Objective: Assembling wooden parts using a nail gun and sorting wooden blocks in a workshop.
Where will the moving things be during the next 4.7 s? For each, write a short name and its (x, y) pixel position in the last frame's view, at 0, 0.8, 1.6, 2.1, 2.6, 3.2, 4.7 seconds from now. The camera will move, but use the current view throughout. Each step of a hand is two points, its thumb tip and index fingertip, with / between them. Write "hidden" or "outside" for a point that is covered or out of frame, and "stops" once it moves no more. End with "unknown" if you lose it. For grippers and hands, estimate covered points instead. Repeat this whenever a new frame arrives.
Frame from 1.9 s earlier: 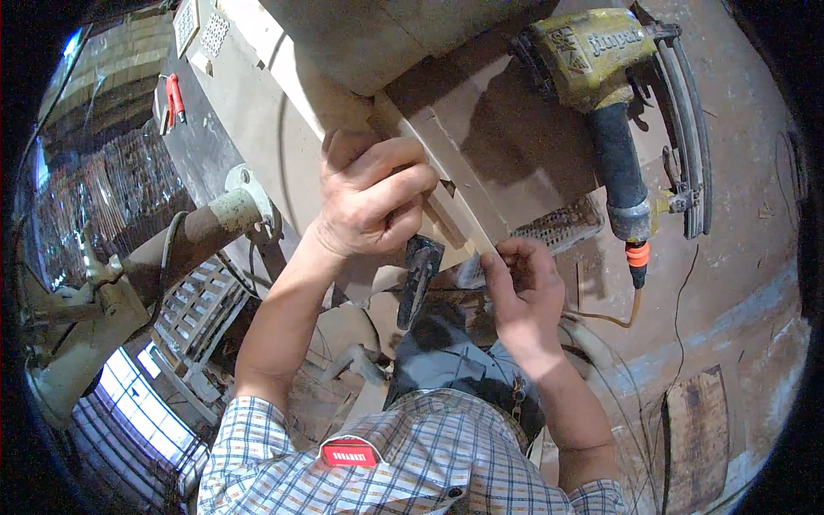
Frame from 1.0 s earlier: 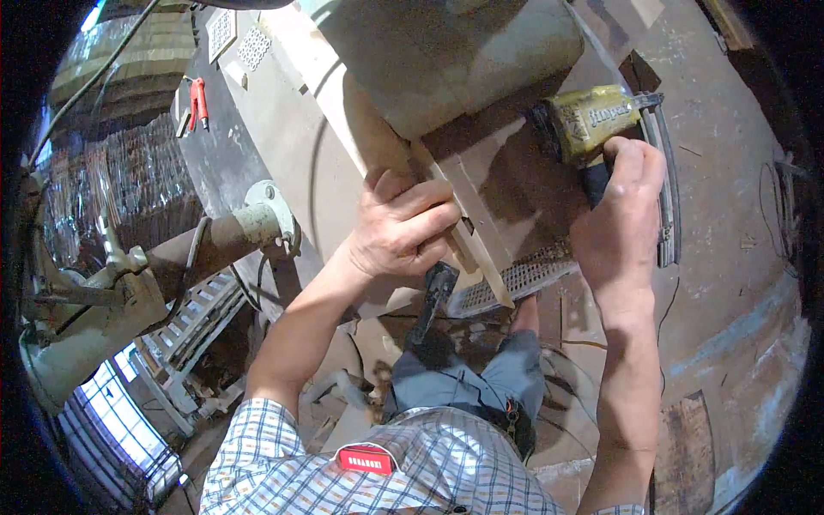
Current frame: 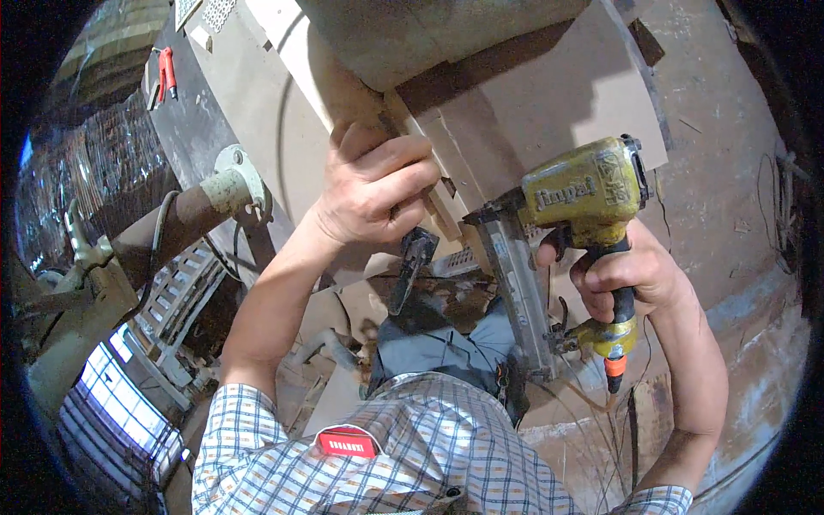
yellow pneumatic nail gun: (579, 232) (574, 221) (573, 205) (572, 202) (573, 201) (588, 189) (541, 153)
air hose with orange coupler: (614, 372) (617, 357) (642, 340) (642, 338) (642, 338) (629, 342) (599, 325)
left hand: (409, 194)/(430, 176) (412, 197)/(434, 175) (418, 199)/(436, 177) (418, 200)/(437, 177) (417, 197)/(437, 176) (412, 189)/(431, 169) (409, 152)/(385, 114)
right hand: (596, 282)/(551, 242) (592, 268)/(540, 221) (609, 249)/(552, 236) (607, 252)/(557, 239) (607, 249)/(559, 239) (618, 238)/(558, 211) (581, 207)/(508, 177)

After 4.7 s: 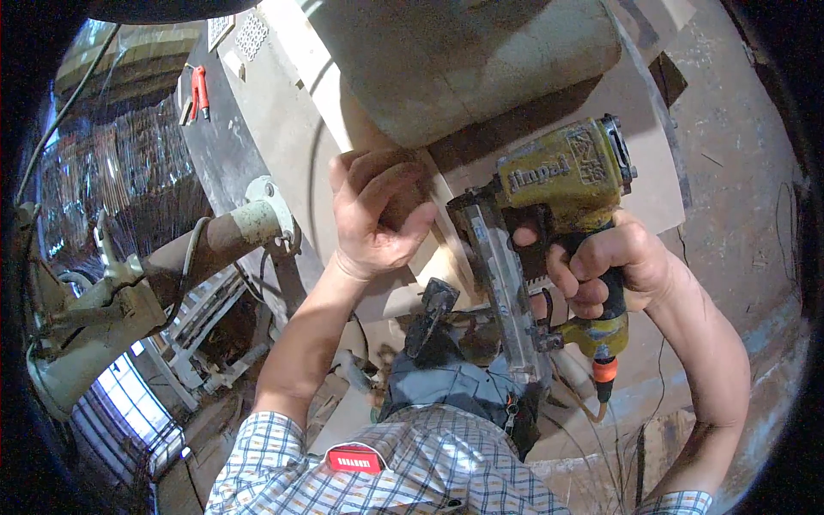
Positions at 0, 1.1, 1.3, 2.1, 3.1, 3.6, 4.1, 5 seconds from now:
left hand: (435, 205)/(413, 168) (437, 207)/(414, 175) (439, 209)/(410, 174) (440, 209)/(417, 182) (422, 197)/(407, 176) (421, 199)/(397, 179) (423, 198)/(398, 187) (421, 193)/(392, 193)
right hand: (594, 272)/(528, 237) (584, 263)/(531, 243) (585, 262)/(532, 243) (587, 267)/(532, 244) (578, 259)/(528, 235) (580, 263)/(528, 235) (585, 261)/(528, 235) (571, 245)/(526, 232)

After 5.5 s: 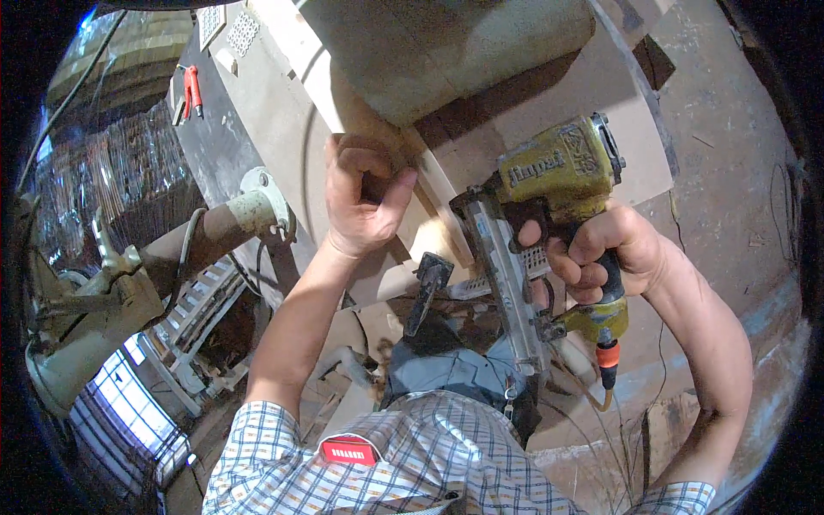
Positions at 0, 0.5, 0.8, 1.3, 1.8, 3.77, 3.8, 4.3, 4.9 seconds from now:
yellow pneumatic nail gun: (561, 206) (554, 211) (636, 274) (629, 363) (622, 372) (380, 397) (376, 395) (315, 382) (290, 384)
air hose with orange coupler: (608, 360) (601, 362) (617, 418) (587, 446) (585, 444) (442, 418) (441, 418) (359, 408) (322, 398)
thin wooden strip: (445, 202) (445, 206) (458, 222) (458, 222) (451, 216) hidden hidden hidden hidden
left hand: (407, 173)/(381, 173) (402, 173)/(378, 171) (401, 166)/(381, 156) (392, 158)/(377, 134) (484, 291)/(496, 269) (375, 392)/(382, 394) (375, 390)/(383, 394) (313, 381)/(320, 387) (287, 382)/(293, 385)
right hand: (583, 258)/(533, 240) (573, 254)/(530, 242) (653, 326)/(607, 287) (631, 387)/(616, 354) (620, 396)/(612, 363) (432, 430)/(440, 410) (430, 429)/(438, 407) (352, 413)/(361, 400) (318, 405)/(326, 395)

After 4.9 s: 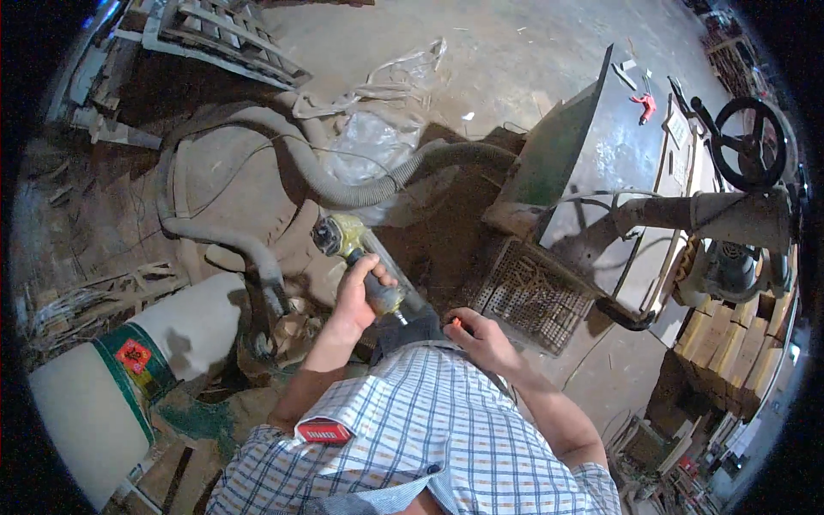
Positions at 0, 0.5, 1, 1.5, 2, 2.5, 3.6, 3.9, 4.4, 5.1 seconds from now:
yellow pneumatic nail gun: (360, 260) (338, 256) (430, 151) (549, 82) (589, 61) (609, 75) (639, 87) stops
air hose with orange coupler: (456, 323) (479, 279) (541, 187) (588, 134) (631, 112) (646, 130) (641, 63) (649, 68) (646, 65) (639, 62)
red air blow gun: (645, 106) (645, 106) (645, 106) (645, 106) (645, 106) (650, 122) (646, 46) (654, 48) (646, 51) (659, 47)
left hand: (373, 257)/(373, 267) (354, 262)/(352, 270) (442, 170)/(429, 177) (548, 95)/(529, 88) (583, 69)/(575, 59) (596, 68)/(601, 65) (617, 44)/(633, 58) (626, 44)/(629, 49) (625, 55)/(619, 49) (624, 59)/(618, 52)
right hand: (449, 328)/(450, 321) (476, 282)/(468, 286) (518, 195)/(506, 202) (550, 142)/(544, 153) (604, 120)/(604, 130) (630, 143)/(627, 154) (612, 54)/(605, 58) (623, 66)/(618, 78) (618, 64)/(619, 76) (612, 61)/(614, 73)

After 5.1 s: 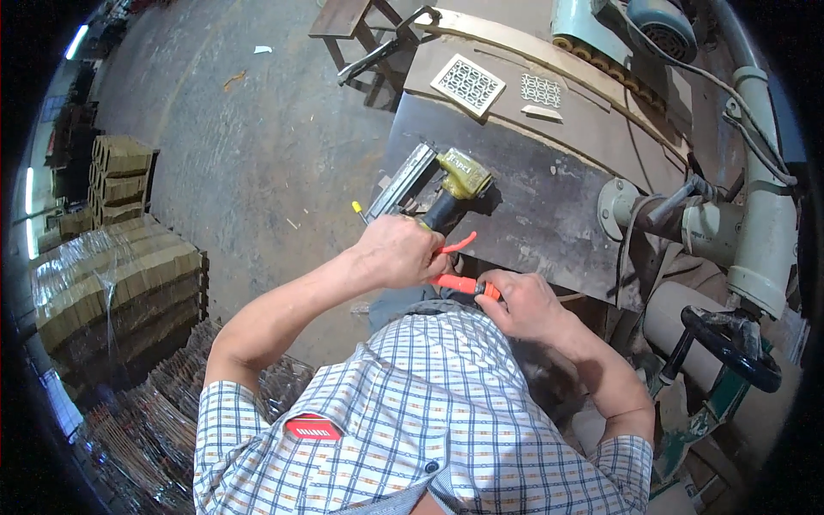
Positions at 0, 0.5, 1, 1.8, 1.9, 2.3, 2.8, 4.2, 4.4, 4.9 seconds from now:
yellow pneumatic nail gun: (440, 191) (440, 191) (441, 178) (287, 169) (277, 171) (202, 157) (166, 96) outside outside outside
air hose with orange coupler: (488, 291) (481, 311) (568, 268) (538, 229) hidden hidden hidden hidden hidden hidden
red air blow gun: (447, 273) (446, 307) (558, 229) (414, 135) (414, 135) hidden hidden hidden hidden hidden
left hand: (439, 258)/(420, 257) (451, 288)/(438, 289) (459, 226)/(450, 191) (286, 202)/(282, 175) (271, 202)/(270, 179) (202, 171)/(202, 165) (168, 93)/(171, 95) outside outside outside
right hand: (479, 302)/(486, 284) (464, 321)/(469, 290) (553, 257)/(560, 254) (468, 169)/(478, 163) (428, 144)/(433, 140) (234, 152)/(241, 150) (167, 97)/(172, 96) outside outside outside

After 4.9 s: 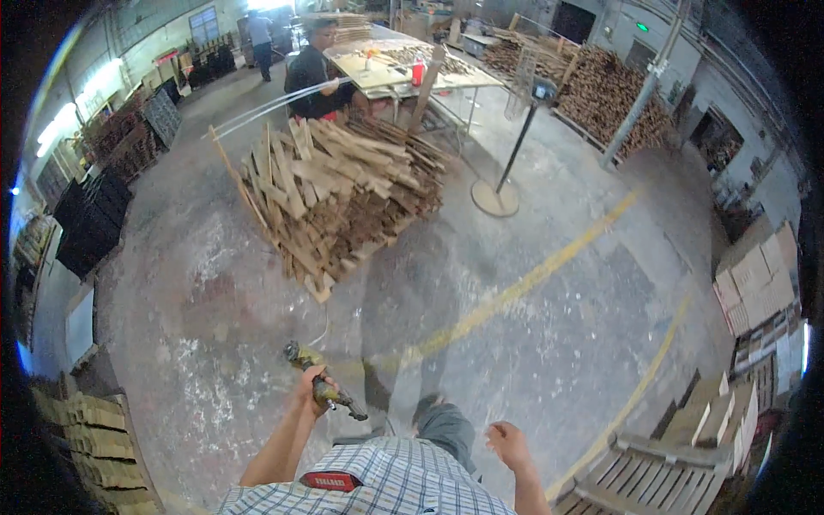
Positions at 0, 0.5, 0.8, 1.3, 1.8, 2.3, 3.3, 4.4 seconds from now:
yellow pneumatic nail gun: (322, 381) (369, 273) (386, 241) (402, 203) (429, 181) (393, 171) (374, 138) (387, 114)
air hose with dark coupler: hidden hidden hidden (392, 79) (391, 88) (392, 92) (405, 85) (429, 106)
left hand: (318, 366)/(318, 372) (366, 264)/(368, 269) (381, 236)/(385, 241) (406, 200)/(408, 205) (428, 181)/(438, 182) (395, 170)/(398, 172) (375, 135)/(377, 138) (394, 116)/(386, 120)
right hand: (488, 429)/(489, 426) (483, 250)/(482, 251) (475, 192)/(475, 194) (422, 130)/(423, 134) (387, 100)/(393, 98) (393, 126)/(386, 128) (411, 127)/(411, 135) (437, 147)/(437, 150)

